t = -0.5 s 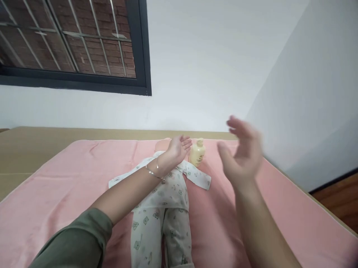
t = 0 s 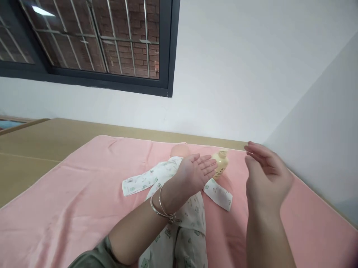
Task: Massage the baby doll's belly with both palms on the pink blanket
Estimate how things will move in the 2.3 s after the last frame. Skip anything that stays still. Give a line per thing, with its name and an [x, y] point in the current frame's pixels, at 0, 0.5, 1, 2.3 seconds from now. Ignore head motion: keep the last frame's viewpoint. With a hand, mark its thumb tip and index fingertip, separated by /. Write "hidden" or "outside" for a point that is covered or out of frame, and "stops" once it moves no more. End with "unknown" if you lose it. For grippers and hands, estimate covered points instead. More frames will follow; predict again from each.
left hand: [200, 154]/[211, 155] [204, 147]/[214, 151] [192, 147]/[201, 150] [150, 142]/[165, 130]
right hand: [251, 157]/[252, 146] [229, 161]/[224, 143] [222, 161]/[218, 147] unknown

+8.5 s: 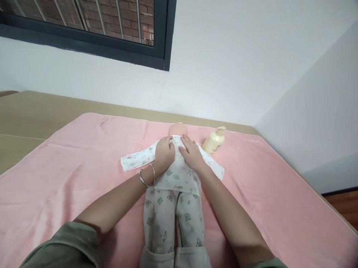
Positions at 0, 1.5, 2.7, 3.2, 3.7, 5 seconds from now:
left hand: [170, 143]/[172, 137] [169, 146]/[174, 143] stops

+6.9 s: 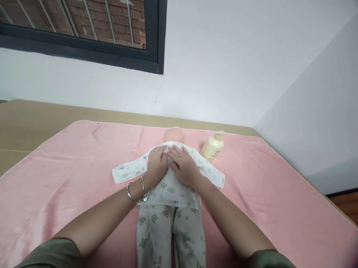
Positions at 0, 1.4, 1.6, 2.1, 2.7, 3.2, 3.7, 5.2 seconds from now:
right hand: [171, 160]/[166, 150] [174, 156]/[175, 143] stops

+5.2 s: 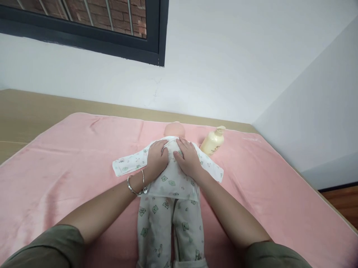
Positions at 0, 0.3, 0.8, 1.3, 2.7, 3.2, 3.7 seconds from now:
left hand: [165, 148]/[169, 142] [165, 148]/[169, 142] [164, 148]/[169, 141] [170, 149]/[172, 145] [171, 149]/[172, 152] [173, 154]/[175, 157] [170, 147]/[170, 146]

